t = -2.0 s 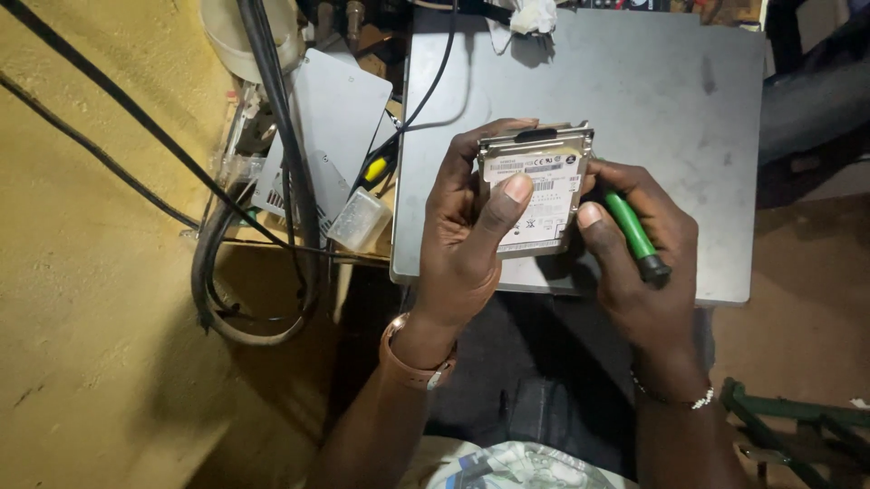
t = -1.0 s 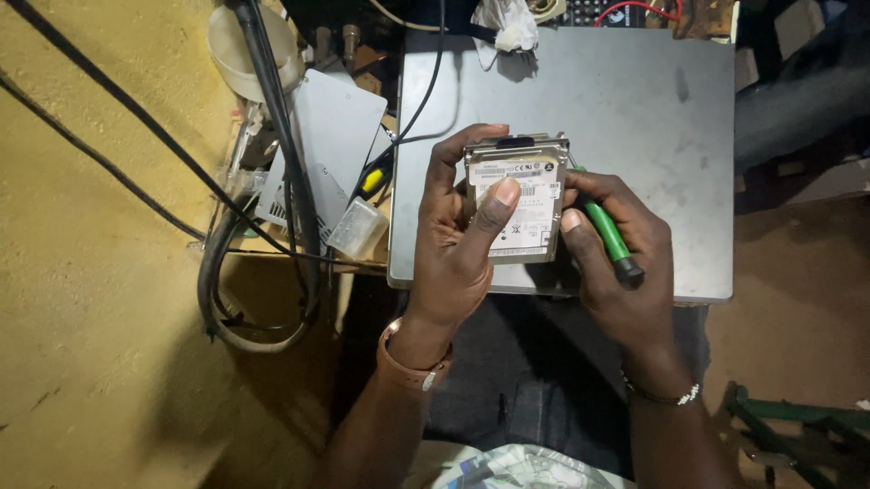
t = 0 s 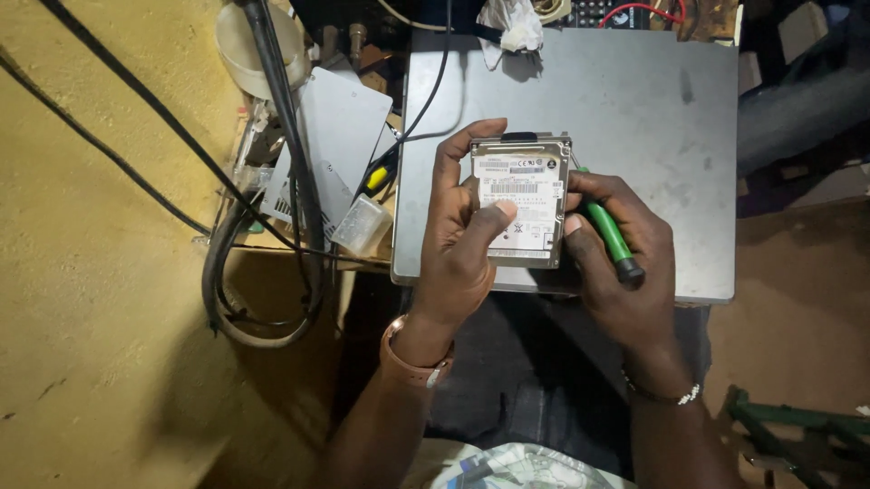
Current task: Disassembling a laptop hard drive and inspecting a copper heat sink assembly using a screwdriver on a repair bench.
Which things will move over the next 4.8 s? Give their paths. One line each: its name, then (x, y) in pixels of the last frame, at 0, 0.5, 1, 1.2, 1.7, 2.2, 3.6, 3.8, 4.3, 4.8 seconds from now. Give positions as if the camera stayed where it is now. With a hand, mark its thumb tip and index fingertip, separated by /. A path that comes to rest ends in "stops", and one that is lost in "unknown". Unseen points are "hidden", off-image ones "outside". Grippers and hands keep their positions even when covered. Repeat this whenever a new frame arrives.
silver laptop hard drive: (521, 200) (507, 194) (506, 188) (510, 180) (572, 184) (560, 187) stops
green-handled screwdriver: (605, 227) (613, 176) outside outside outside outside outside stops
left hand: (512, 202)/(494, 128) (496, 208)/(473, 131) (500, 201)/(475, 121) (508, 189)/(477, 116) (560, 163)/(553, 91) (358, 90)/(389, 49) (362, 93)/(382, 82) (363, 102)/(369, 86) (371, 93)/(364, 88) (396, 84)/(357, 69)
right hand: (573, 215)/(562, 182) (568, 170)/(554, 152) outside outside outside outside outside stops

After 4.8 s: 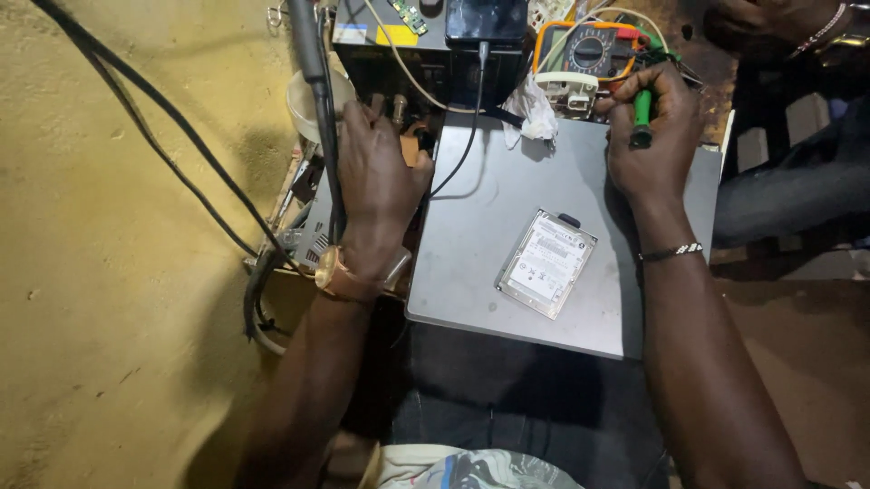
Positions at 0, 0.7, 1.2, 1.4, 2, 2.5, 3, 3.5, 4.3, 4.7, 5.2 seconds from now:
green-handled screwdriver: (643, 103) (640, 106) (639, 104) (653, 99) (624, 275) (627, 283) (639, 294) (613, 305) (619, 288) stops
copper heat sink assembly: (412, 147) (413, 146) (399, 131) (483, 183) (518, 248) (533, 257) (538, 247) (526, 280) (537, 263) stops
left hand: (424, 153)/(393, 140) (425, 150)/(408, 166) (392, 130)/(394, 152) (472, 190)/(480, 203) (521, 274)/(524, 247) (516, 258)/(535, 236) (514, 274)/(517, 214) (498, 244)/(499, 246) (513, 263)/(501, 200) (516, 263)/(512, 206) (515, 265)/(514, 208)
right hand: (629, 103)/(622, 101) (625, 102)/(619, 103) (625, 105)/(618, 102) (632, 95)/(632, 97) (580, 263)/(606, 261) (581, 268)/(609, 267) (596, 277)/(618, 275) (570, 303)/(589, 280) (586, 272)/(594, 262) stops

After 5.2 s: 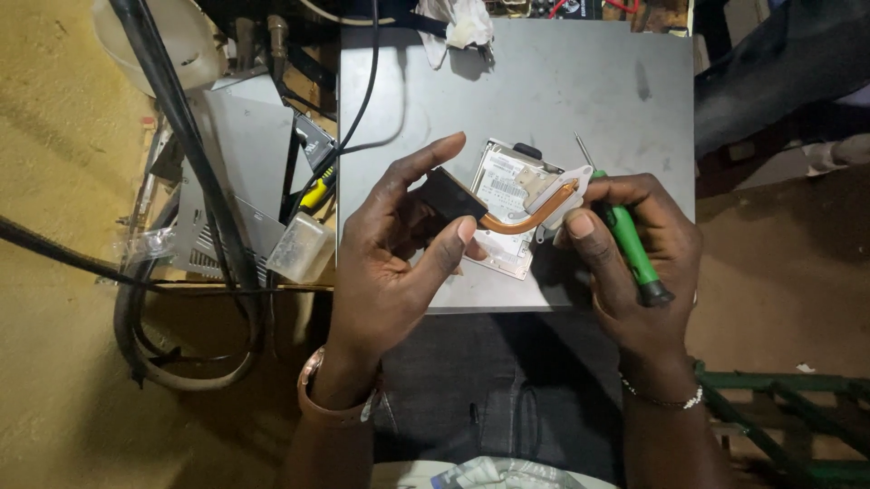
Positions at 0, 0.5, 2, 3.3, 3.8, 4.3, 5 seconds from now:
green-handled screwdriver: (621, 228) (621, 229) (621, 230) (622, 232) (590, 269) (586, 258) (593, 262)
copper heat sink assembly: (504, 215) (502, 216) (500, 218) (502, 220) (468, 238) (468, 230) (471, 222)
left hand: (472, 221)/(457, 139) (474, 222)/(458, 143) (476, 227)/(460, 147) (478, 227)/(461, 150) (435, 207)/(414, 134) (426, 220)/(437, 143) (482, 267)/(438, 132)
right hand: (576, 213)/(580, 199) (578, 215)/(583, 200) (578, 214)/(579, 198) (578, 217)/(583, 201) (550, 283)/(540, 246) (545, 259)/(544, 263) (558, 249)/(546, 263)

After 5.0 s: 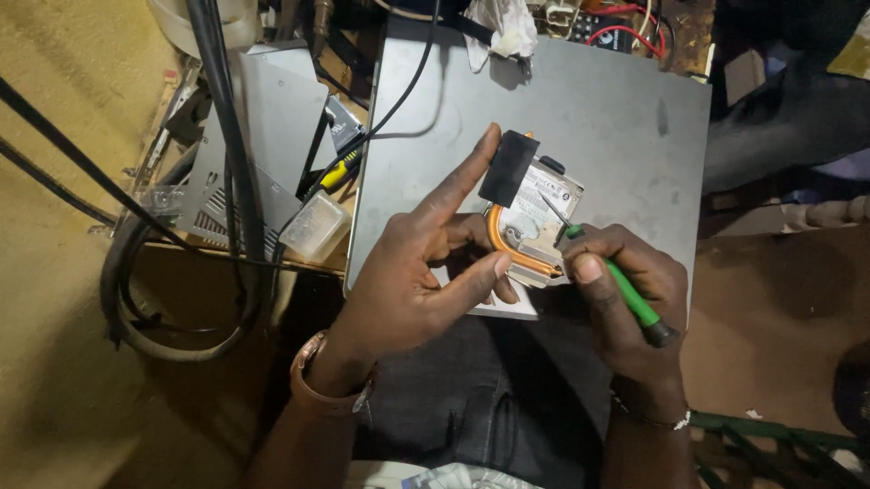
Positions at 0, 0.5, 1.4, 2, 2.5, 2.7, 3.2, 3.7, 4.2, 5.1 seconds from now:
green-handled screwdriver: (613, 276) (612, 274) (590, 296) (597, 292) (594, 291) (596, 291) (640, 292) (645, 292) (626, 295) (645, 295)
copper heat sink assembly: (504, 221) (506, 219) (486, 231) (471, 250) (472, 250) (473, 251) (462, 226) stops
left hand: (516, 265)/(491, 129) (514, 261)/(489, 124) (511, 236)/(520, 216) (499, 247)/(512, 212) (503, 247)/(521, 200) (504, 258)/(531, 206) (499, 231)/(500, 164) (499, 224)/(504, 176) (501, 223)/(509, 179) (500, 228)/(500, 191)
right hand: (583, 259)/(564, 272) (573, 275)/(563, 261) (530, 277)/(542, 264) (520, 289)/(554, 263) (520, 288)/(551, 261) (522, 289)/(549, 260) (598, 271)/(606, 247) (592, 282)/(590, 257) (570, 271)/(566, 257) (591, 282)/(587, 261)

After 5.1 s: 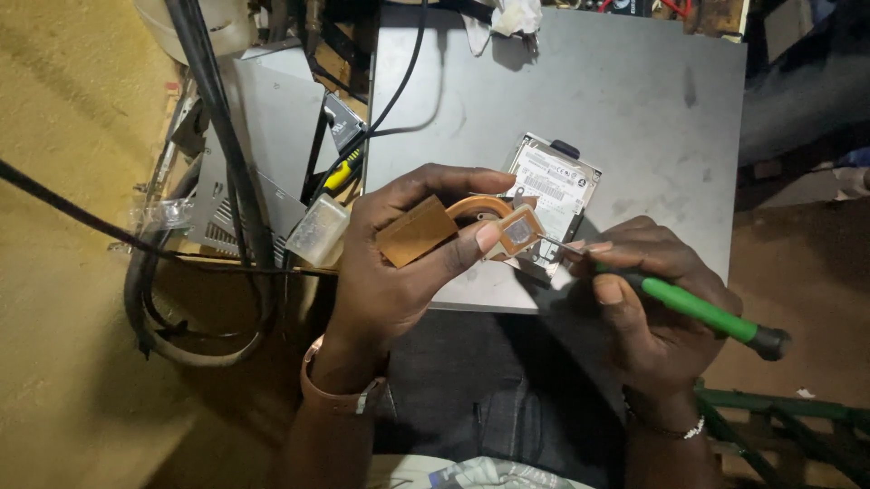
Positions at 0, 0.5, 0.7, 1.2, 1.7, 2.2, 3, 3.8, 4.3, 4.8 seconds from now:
green-handled screwdriver: (666, 292) (661, 295) (653, 299) (652, 308) (743, 290) (617, 277) (588, 314) (736, 352) hidden hidden
copper heat sink assembly: (461, 224) (462, 226) (459, 226) (457, 227) (456, 227) (473, 258) (474, 251) (457, 233) (466, 239) (464, 237)
left hand: (498, 230)/(498, 189) (501, 232)/(501, 197) (493, 228)/(495, 199) (498, 235)/(497, 203) (496, 227)/(493, 190) (506, 255)/(512, 223) (510, 244)/(517, 212) (490, 234)/(489, 199) (498, 239)/(497, 204) (498, 233)/(495, 200)
right hand: (605, 280)/(601, 256) (599, 281)/(592, 255) (595, 281)/(588, 258) (598, 294)/(591, 273) (676, 276)/(666, 263) (538, 231)/(558, 232) (531, 251)/(548, 263) (727, 275)/(726, 317) unknown

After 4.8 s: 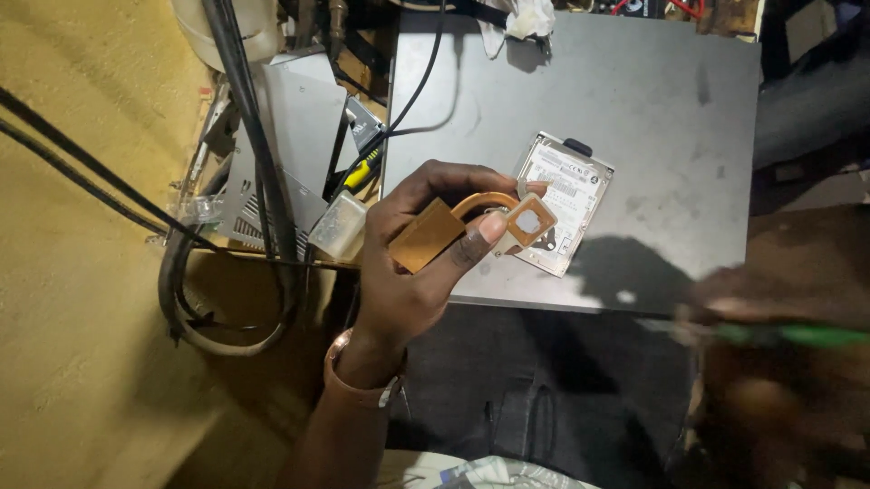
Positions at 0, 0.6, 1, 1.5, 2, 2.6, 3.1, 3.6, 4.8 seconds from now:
green-handled screwdriver: hidden (656, 263) (656, 265) (653, 277) (649, 279) (647, 281) (667, 288) (670, 294) (618, 315)
copper heat sink assembly: (472, 223) (477, 205) (476, 207) (476, 212) (475, 212) (476, 211) (477, 212) (476, 210) (469, 208)
left hand: (503, 219)/(501, 189) (509, 201)/(504, 174) (507, 207)/(504, 177) (508, 208)/(503, 179) (506, 211)/(503, 181) (508, 206)/(505, 180) (509, 211)/(505, 181) (506, 209)/(502, 179) (499, 202)/(494, 179)

